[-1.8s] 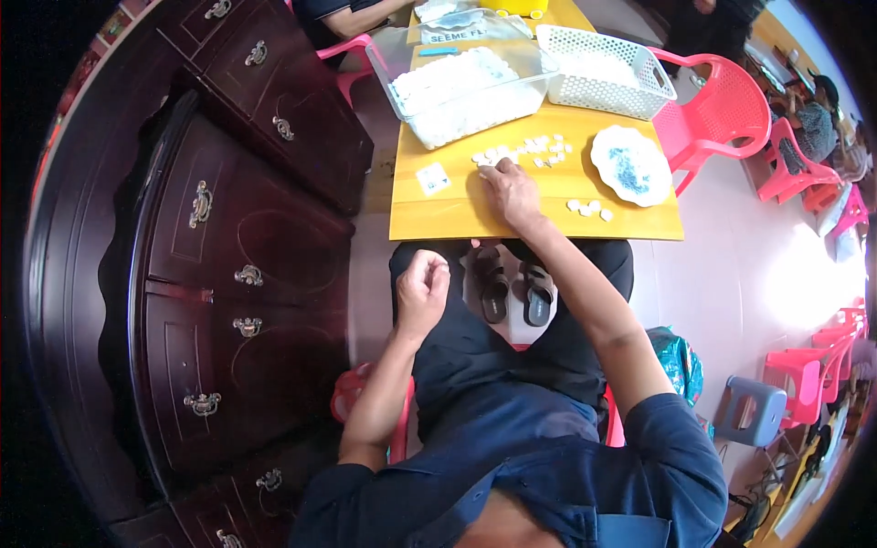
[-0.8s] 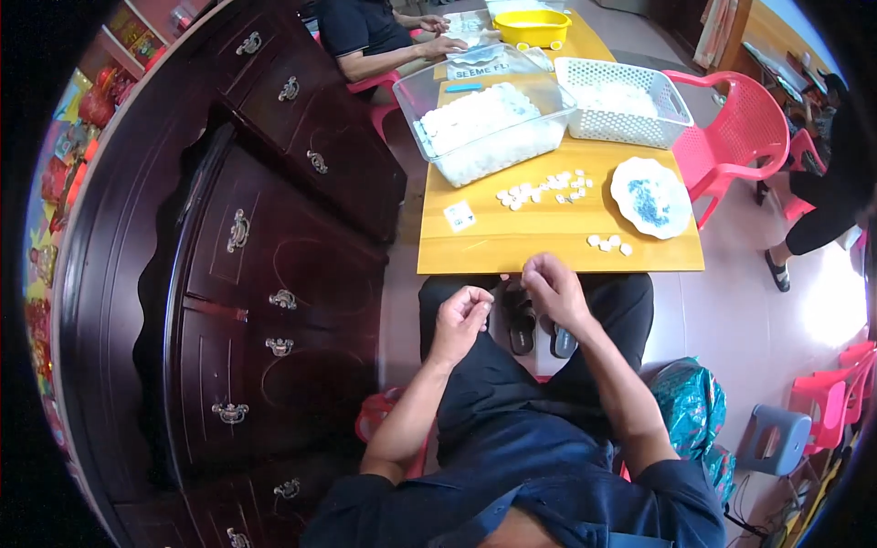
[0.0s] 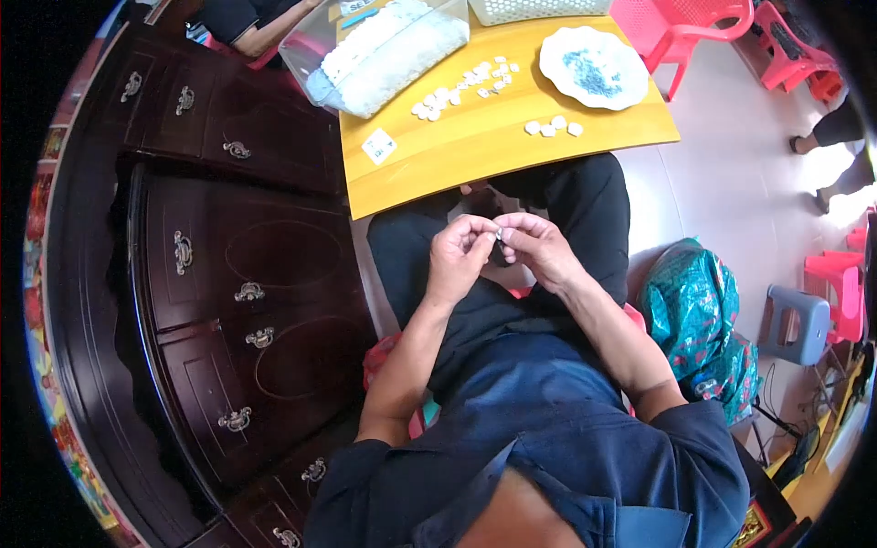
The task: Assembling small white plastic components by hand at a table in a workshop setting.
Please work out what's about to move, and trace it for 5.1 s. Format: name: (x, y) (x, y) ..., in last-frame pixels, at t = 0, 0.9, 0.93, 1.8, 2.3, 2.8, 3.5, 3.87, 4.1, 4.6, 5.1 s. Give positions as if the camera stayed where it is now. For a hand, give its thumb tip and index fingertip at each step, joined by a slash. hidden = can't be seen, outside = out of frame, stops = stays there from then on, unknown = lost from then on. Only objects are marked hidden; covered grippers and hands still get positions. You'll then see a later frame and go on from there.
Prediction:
small white plastic insert: (500, 236) hidden hidden (498, 233) (499, 236) (501, 236) (510, 224) (506, 224) (504, 226) (520, 217) (528, 199)
white plastic cap: hidden hidden hidden hidden hidden hidden hidden (444, 140) (445, 141) (466, 172) (488, 206)
left hand: (491, 235)/(495, 231) (491, 236)/(496, 230) (491, 236)/(496, 229) (487, 231)/(488, 213) (489, 230)/(491, 216) (492, 227)/(495, 214) (435, 147)/(428, 124) (447, 161)/(441, 135) (449, 151)/(443, 133) (501, 198)/(502, 192) (538, 253)/(541, 244)
right hand: (504, 231)/(496, 225) (500, 235)/(497, 238) (501, 234)/(497, 238) (504, 231)/(500, 230) (503, 234)/(498, 228) (502, 235)/(498, 229) (513, 224)/(509, 223) (512, 225)/(507, 221) (510, 227)/(506, 222) (531, 210)/(526, 206) (540, 204)/(532, 200)

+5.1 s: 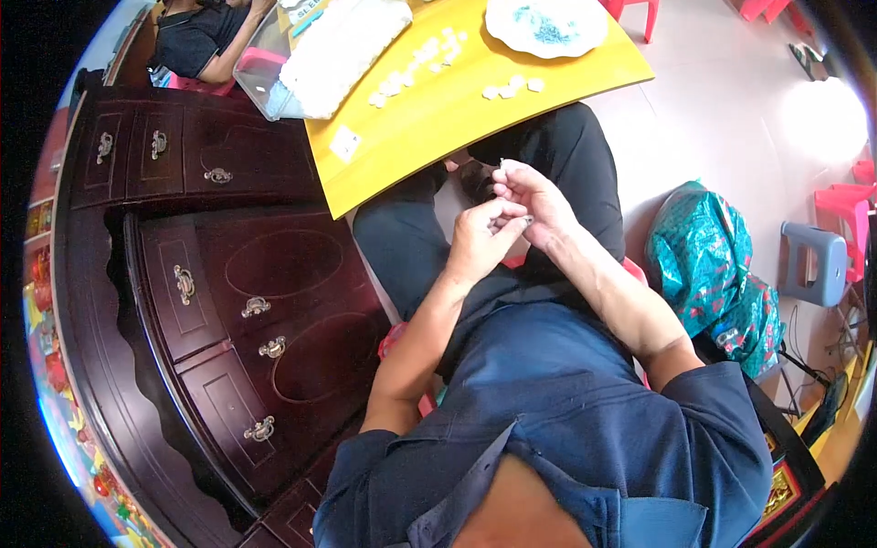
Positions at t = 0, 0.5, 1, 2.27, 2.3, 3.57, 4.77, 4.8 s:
small white plastic insert: (502, 164) (491, 178) (476, 204) (477, 212) (478, 212) hidden hidden hidden
white plastic cap: (458, 179) (489, 215) (456, 199) (468, 208) (469, 208) (475, 203) hidden hidden
left hand: (520, 219)/(523, 209) (494, 224)/(497, 205) (460, 207)/(459, 185) (472, 219)/(474, 196) (473, 219)/(474, 196) (481, 207)/(477, 187) (470, 161)/(467, 157) (467, 150)/(464, 147)
right hand: (514, 167)/(506, 164) (499, 177)/(494, 175) (482, 203)/(477, 200) (479, 205)/(474, 206) (479, 206)/(474, 208) (487, 194)/(479, 204) (498, 176)/(485, 183) (499, 176)/(485, 183)

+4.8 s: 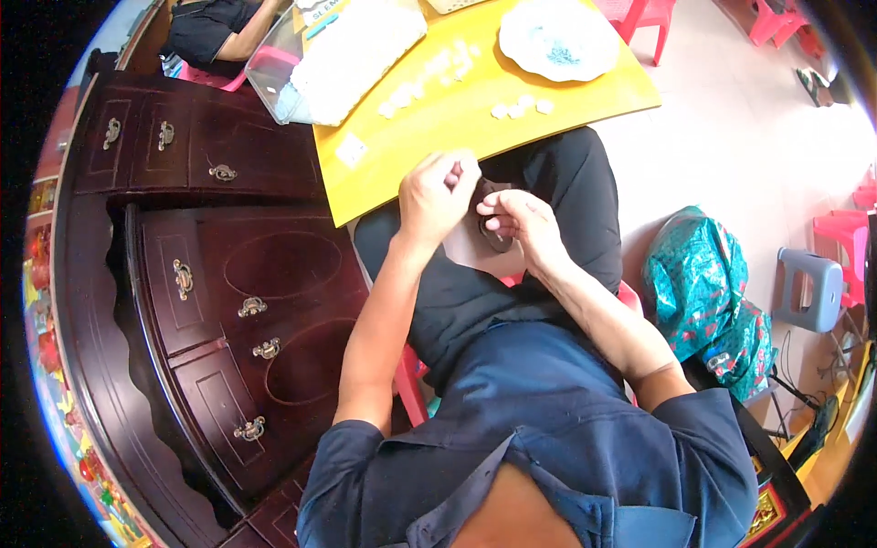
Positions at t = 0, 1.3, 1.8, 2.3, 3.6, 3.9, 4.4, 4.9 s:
left hand: (473, 168)/(470, 165) (452, 102)/(445, 88) (444, 91)/(447, 72) (448, 85)/(442, 82) (485, 220)/(475, 220) (480, 219)/(480, 215) (439, 214)/(438, 215) (426, 212)/(428, 213)
right hand: (503, 195)/(489, 201) (498, 203)/(484, 211) (498, 202)/(484, 209) (498, 202)/(483, 212) (498, 217)/(487, 224) (494, 209)/(487, 216) (447, 111)/(453, 102) (451, 97)/(460, 94)

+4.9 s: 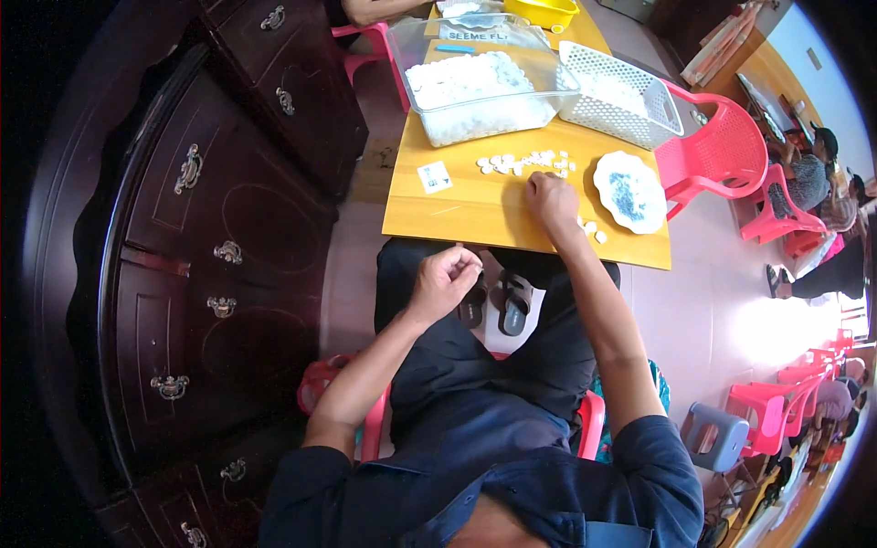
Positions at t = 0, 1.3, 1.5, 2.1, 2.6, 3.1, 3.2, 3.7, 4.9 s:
left hand: (477, 268)/(477, 269) (522, 278)/(524, 281) (525, 280)/(526, 282) (522, 282)/(523, 284) (524, 278)/(525, 280) (513, 278)/(513, 283) (516, 275)/(516, 281) (511, 280)/(512, 284) (528, 283)/(528, 286)
right hand: (530, 185)/(535, 187) (535, 290)/(535, 287) (536, 288)/(535, 286) (533, 291)/(532, 289) (533, 288)/(533, 284) (528, 290)/(528, 289) (531, 287)/(531, 286) (522, 287)/(523, 288) (532, 289)/(531, 288)

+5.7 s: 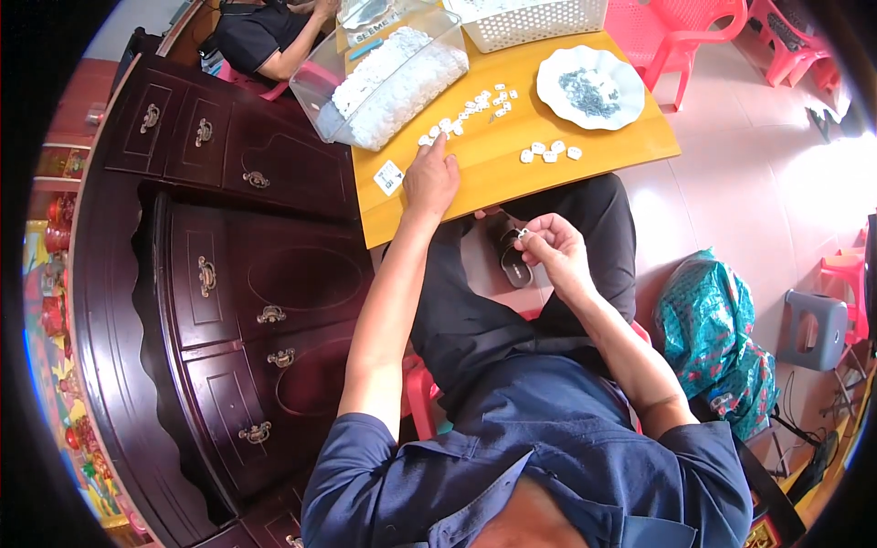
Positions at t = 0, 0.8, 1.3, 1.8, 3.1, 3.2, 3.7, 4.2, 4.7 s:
white plastic cap: hidden (458, 162) (493, 236) (488, 233) (500, 243) (500, 243) (505, 243) stops
left hand: (450, 157)/(442, 135) (457, 166)/(452, 160) (496, 237)/(502, 233) (488, 234)/(489, 220) (497, 248)/(503, 231) (497, 248)/(503, 232) (502, 247)/(507, 232) (510, 254)/(514, 234) (520, 255)/(515, 231)
right hand: (526, 233)/(528, 231) (522, 236)/(523, 234) (532, 227)/(532, 224) (523, 235)/(523, 234) (515, 247)/(513, 244) (515, 247)/(512, 244) (514, 245)/(512, 243) (513, 242)/(508, 247) (520, 237)/(511, 243)

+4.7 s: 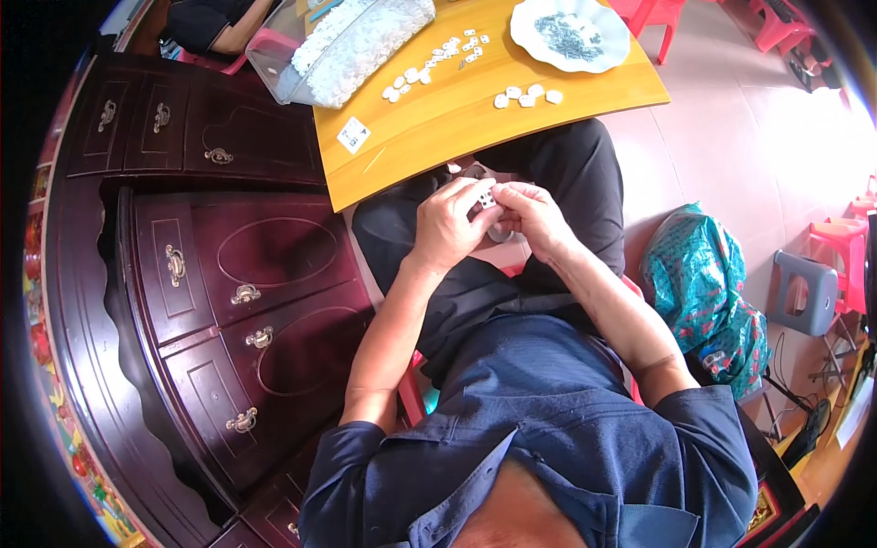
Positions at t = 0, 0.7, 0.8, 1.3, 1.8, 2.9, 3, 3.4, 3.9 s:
white plastic cap: (486, 200) (489, 197) (489, 196) (491, 184) (489, 110) (498, 108) stops
left hand: (498, 208)/(491, 183) (498, 204)/(497, 182) (497, 203)/(496, 182) (494, 187)/(490, 176) (492, 112)/(485, 100) (463, 88)/(459, 83) (462, 88)/(458, 84) (457, 81)/(449, 84) (438, 89)/(434, 89)
right hand: (497, 189)/(488, 196) (501, 189)/(492, 200) (502, 189)/(491, 197) (506, 181)/(495, 189) (508, 259)/(494, 261) (460, 231)/(462, 251) (461, 229)/(464, 249) (465, 225)/(468, 243) (481, 140)/(477, 152)

